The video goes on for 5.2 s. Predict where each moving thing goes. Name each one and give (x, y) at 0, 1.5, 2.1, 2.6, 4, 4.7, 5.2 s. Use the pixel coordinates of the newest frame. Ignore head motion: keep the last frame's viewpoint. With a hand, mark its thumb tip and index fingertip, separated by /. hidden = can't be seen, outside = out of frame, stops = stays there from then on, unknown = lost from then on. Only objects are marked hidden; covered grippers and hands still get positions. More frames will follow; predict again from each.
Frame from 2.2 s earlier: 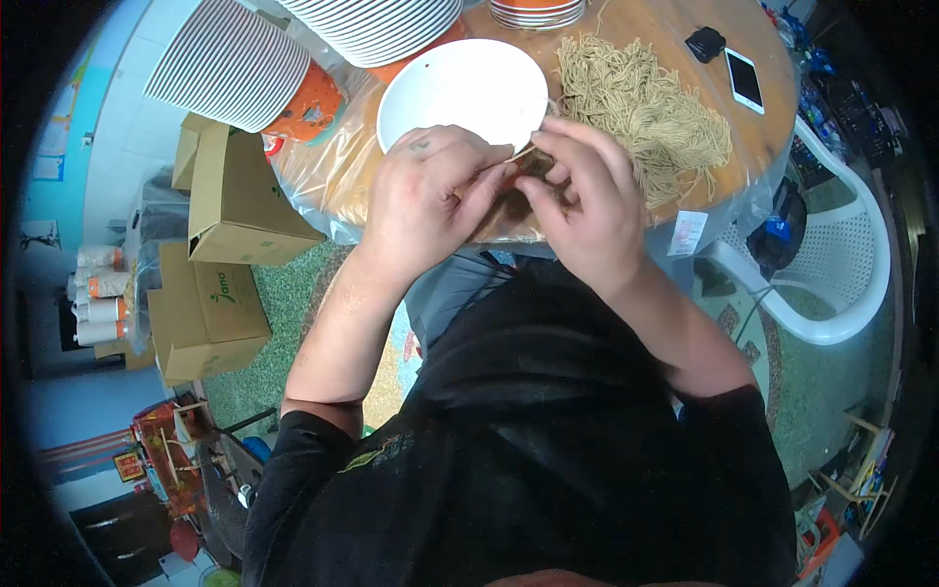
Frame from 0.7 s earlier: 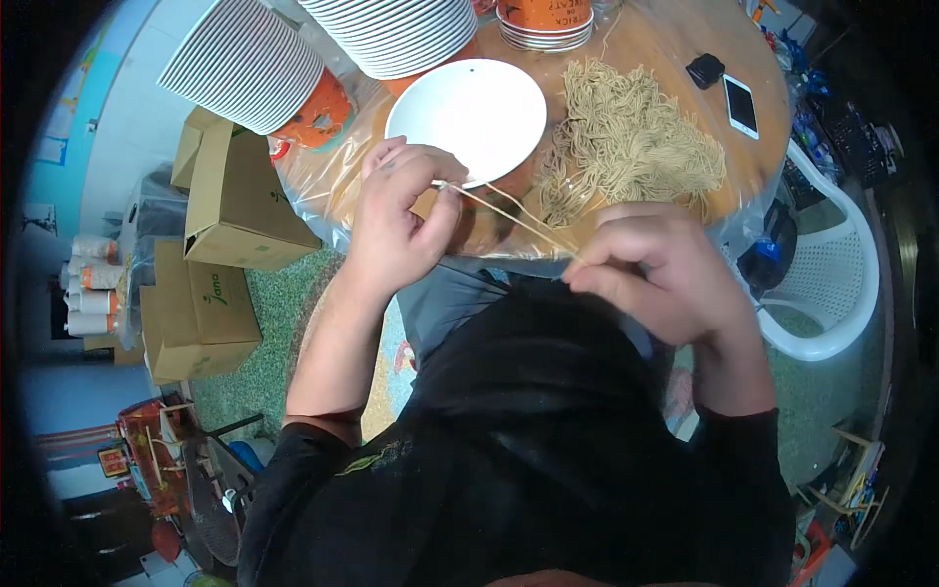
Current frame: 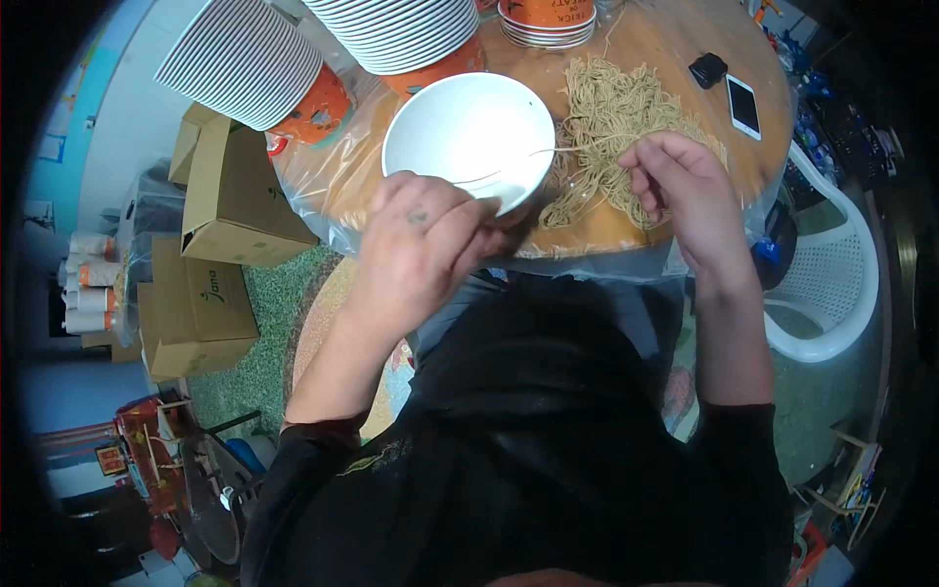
orange paper bucket with white inside: (468, 147) (435, 140) (435, 140) (435, 140) (436, 140) (446, 136) (445, 138)
piece of tan twine: (536, 153) (506, 164) (515, 183) (519, 159) (497, 154) (511, 147) (511, 136)
left hand: (483, 232)/(478, 203) (494, 256)/(507, 240) (489, 265)/(491, 255) (460, 199)/(461, 192) (480, 157)/(486, 150) (475, 187)/(502, 168) (477, 141)/(481, 124)
right hand: (642, 142)/(627, 162) (552, 233)/(582, 169) (511, 268)/(508, 248) (536, 196)/(539, 194) (500, 181)/(507, 177) (508, 190)/(513, 185) (506, 179)/(509, 180)

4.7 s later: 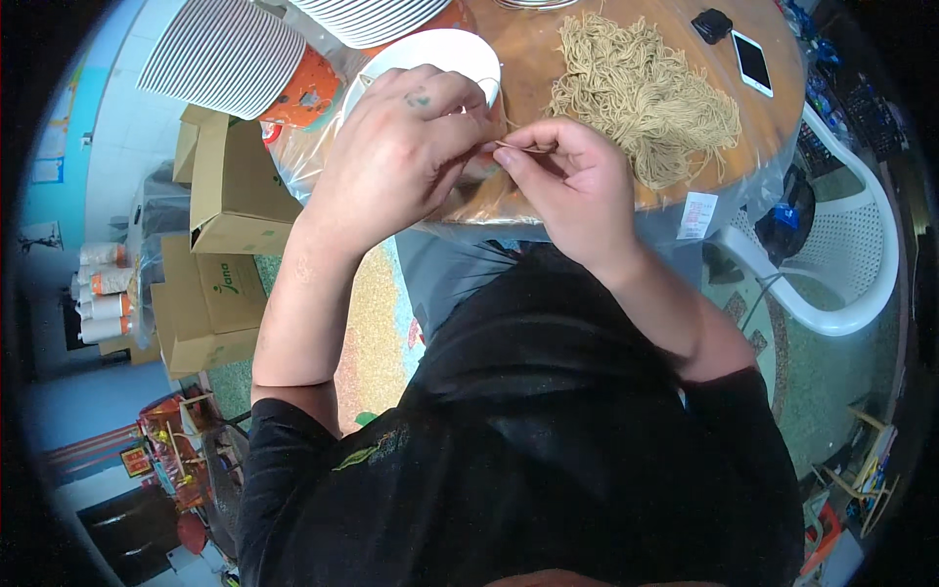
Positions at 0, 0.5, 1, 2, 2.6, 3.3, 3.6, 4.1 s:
piece of tan twine: (499, 106) (500, 95) (497, 88) (493, 87) (504, 83) (489, 87) (483, 112) (495, 108)
left hand: (463, 151)/(489, 128) (463, 103)/(466, 86) (471, 114)/(479, 110) (469, 118)/(479, 114) (474, 115)/(471, 116) (476, 99)/(470, 106) (480, 101)/(468, 99) (495, 129)/(492, 100)
right hand: (500, 152)/(505, 146) (498, 141)/(502, 142) (496, 134)/(498, 136) (488, 129)/(492, 131) (522, 102)/(525, 91) (505, 99)/(491, 91) (495, 102)/(498, 77) (504, 109)/(519, 90)

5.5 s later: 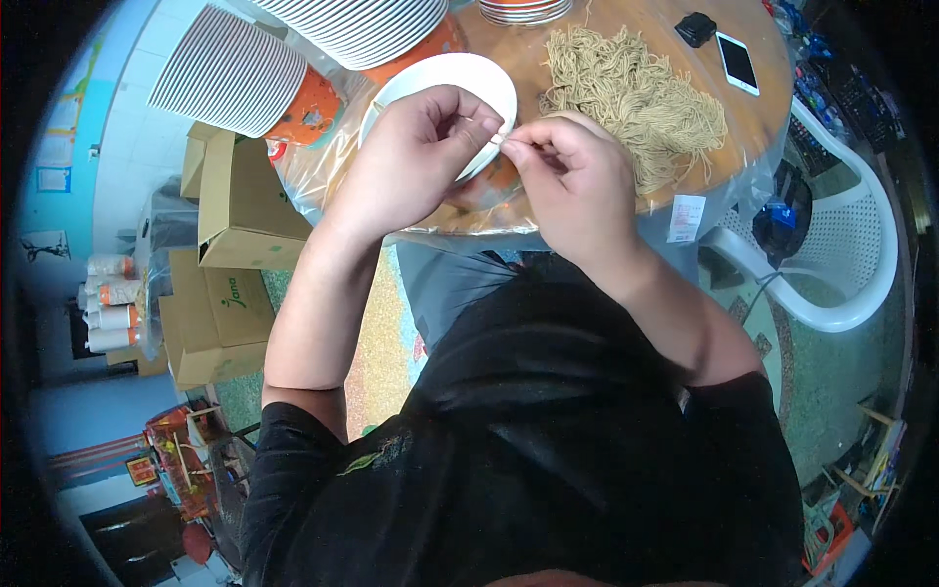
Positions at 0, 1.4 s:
left hand: (495, 117)/(493, 129) (496, 111)/(502, 99)
right hand: (510, 147)/(520, 142) (497, 135)/(496, 136)

